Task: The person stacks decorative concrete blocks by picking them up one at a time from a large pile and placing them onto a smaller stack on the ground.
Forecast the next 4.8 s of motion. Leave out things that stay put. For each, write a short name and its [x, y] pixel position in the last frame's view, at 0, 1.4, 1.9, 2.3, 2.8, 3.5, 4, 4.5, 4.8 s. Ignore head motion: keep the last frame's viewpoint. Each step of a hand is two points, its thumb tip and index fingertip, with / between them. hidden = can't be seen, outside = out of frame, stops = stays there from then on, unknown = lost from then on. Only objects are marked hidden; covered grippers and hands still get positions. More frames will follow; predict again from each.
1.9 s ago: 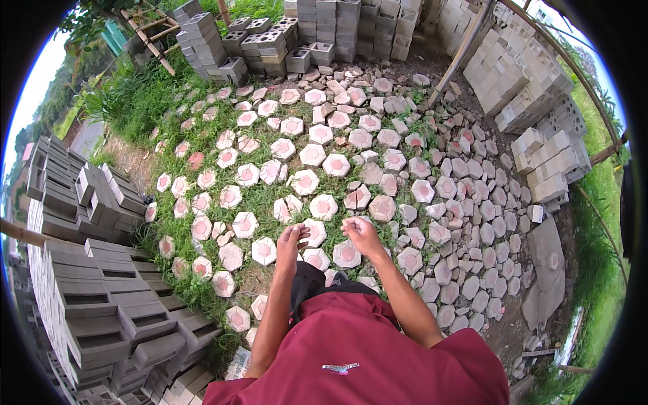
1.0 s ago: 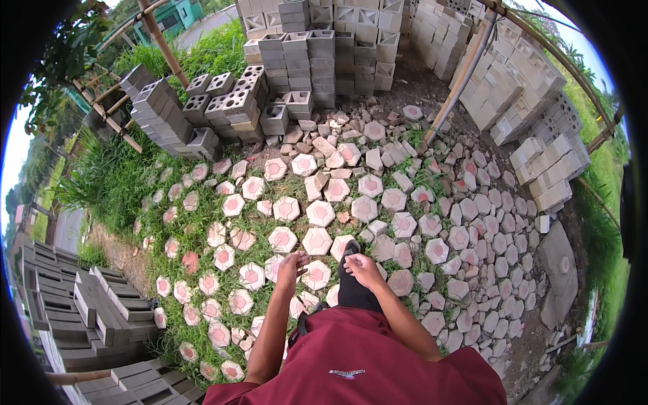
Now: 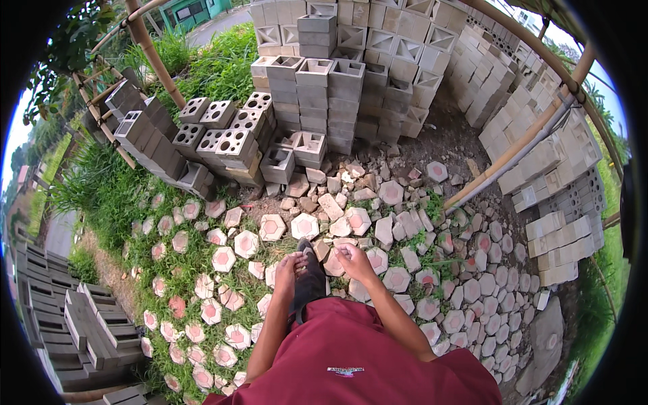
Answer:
square gray decorative concrete block: [310, 146] [310, 146] [310, 146] [310, 145] [303, 136] [285, 150] [204, 202] [209, 287] [196, 327]
left hand: [294, 254]/[302, 253] [285, 163]/[289, 168] [300, 162]/[303, 166] [301, 171]/[304, 175] [297, 170]/[309, 171] [271, 172]/[278, 164] [198, 239]/[196, 224] [238, 321]/[227, 312] [230, 355]/[223, 349]
right hand: [336, 252]/[338, 249] [307, 149]/[310, 147] [309, 161]/[311, 158] [310, 156]/[314, 155] [307, 131]/[310, 138] [285, 119]/[291, 129] [188, 163]/[197, 184] [168, 272]/[186, 281] [157, 323]/[176, 324]

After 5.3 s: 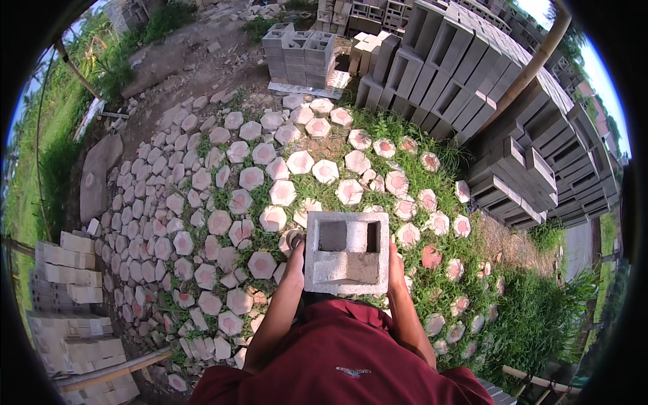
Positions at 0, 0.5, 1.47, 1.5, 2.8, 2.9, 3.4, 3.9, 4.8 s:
square gray decorative concrete block: [346, 253] [291, 154] [298, 51] [298, 49] [296, 31] [296, 33] [300, 44] [301, 52] [301, 56]
left hand: [303, 236]/[316, 238] [254, 141]/[266, 147] [270, 47]/[278, 53] [271, 44]/[278, 51] [281, 19]/[283, 26] [282, 20]/[284, 27] [280, 40]/[287, 41] [283, 52]/[288, 52] [280, 61]/[285, 63]
right hand: [393, 241]/[377, 244] [331, 136]/[316, 148] [312, 36]/[312, 48] [311, 34]/[311, 46] [305, 31]/[308, 33] [306, 32]/[308, 35] [309, 37]/[312, 39] [307, 45]/[313, 48] [306, 44]/[311, 47]

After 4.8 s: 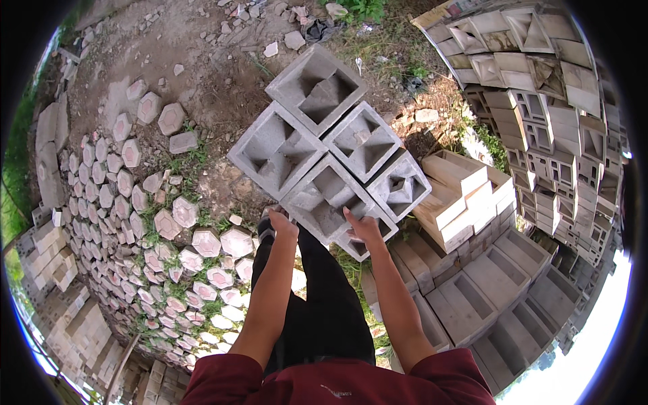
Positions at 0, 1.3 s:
left hand: [269, 207]/[283, 200] [282, 196]/[292, 185]
right hand: [346, 215]/[352, 221] [380, 174]/[362, 178]

